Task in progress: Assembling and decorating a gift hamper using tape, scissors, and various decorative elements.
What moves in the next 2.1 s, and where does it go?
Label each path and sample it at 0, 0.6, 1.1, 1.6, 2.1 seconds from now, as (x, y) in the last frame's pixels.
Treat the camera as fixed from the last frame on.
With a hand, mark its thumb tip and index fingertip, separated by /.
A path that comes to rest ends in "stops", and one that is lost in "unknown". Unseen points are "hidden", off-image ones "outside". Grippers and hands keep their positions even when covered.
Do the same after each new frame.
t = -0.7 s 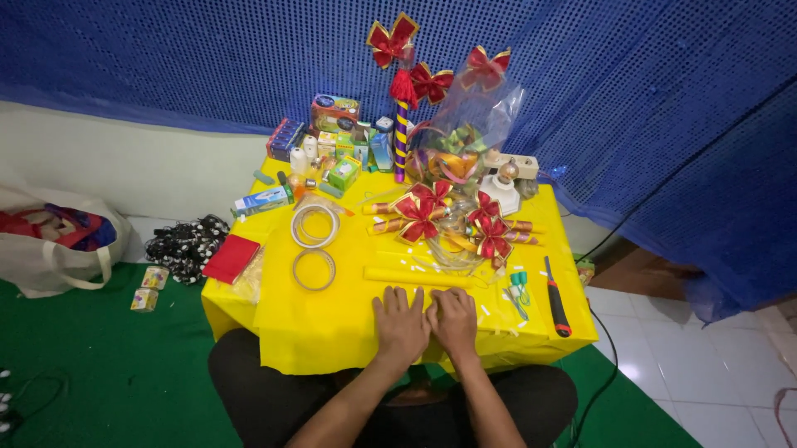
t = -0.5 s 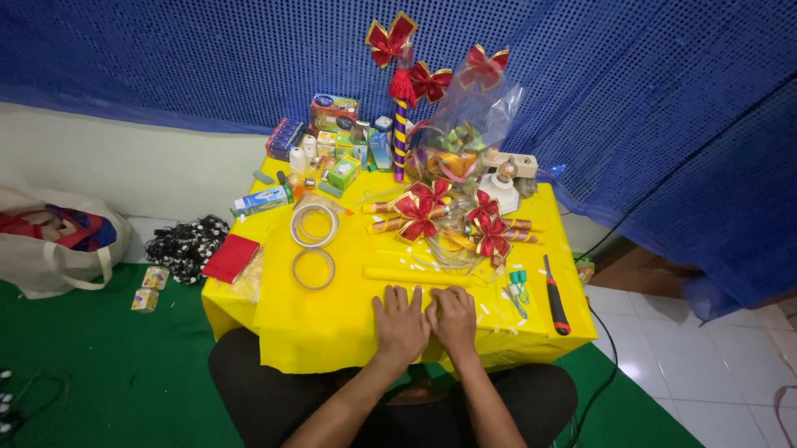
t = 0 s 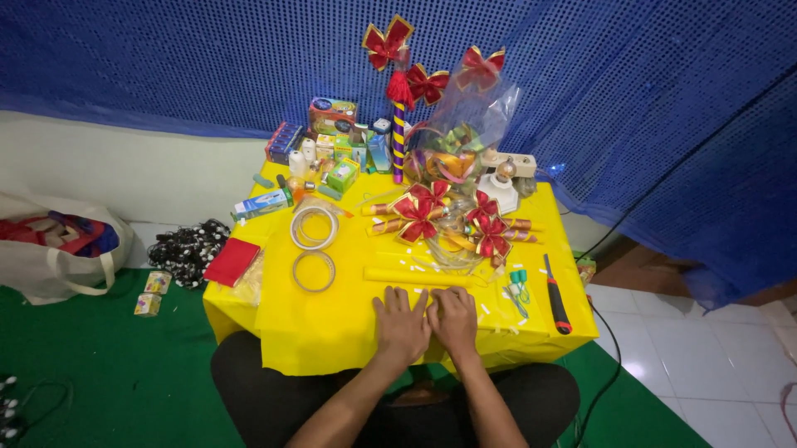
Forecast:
rolled yellow sheet: (422, 277) (422, 277) (422, 277) (416, 279) (410, 295)
left hand: (422, 317)/(422, 293) (413, 315)/(412, 293) (399, 335)/(402, 321) (384, 326)/(385, 313) (402, 310)/(398, 290)
right hand: (436, 300)/(433, 294) (442, 299)/(436, 293) (430, 294)/(429, 277) (427, 291)/(423, 271) (430, 314)/(427, 291)

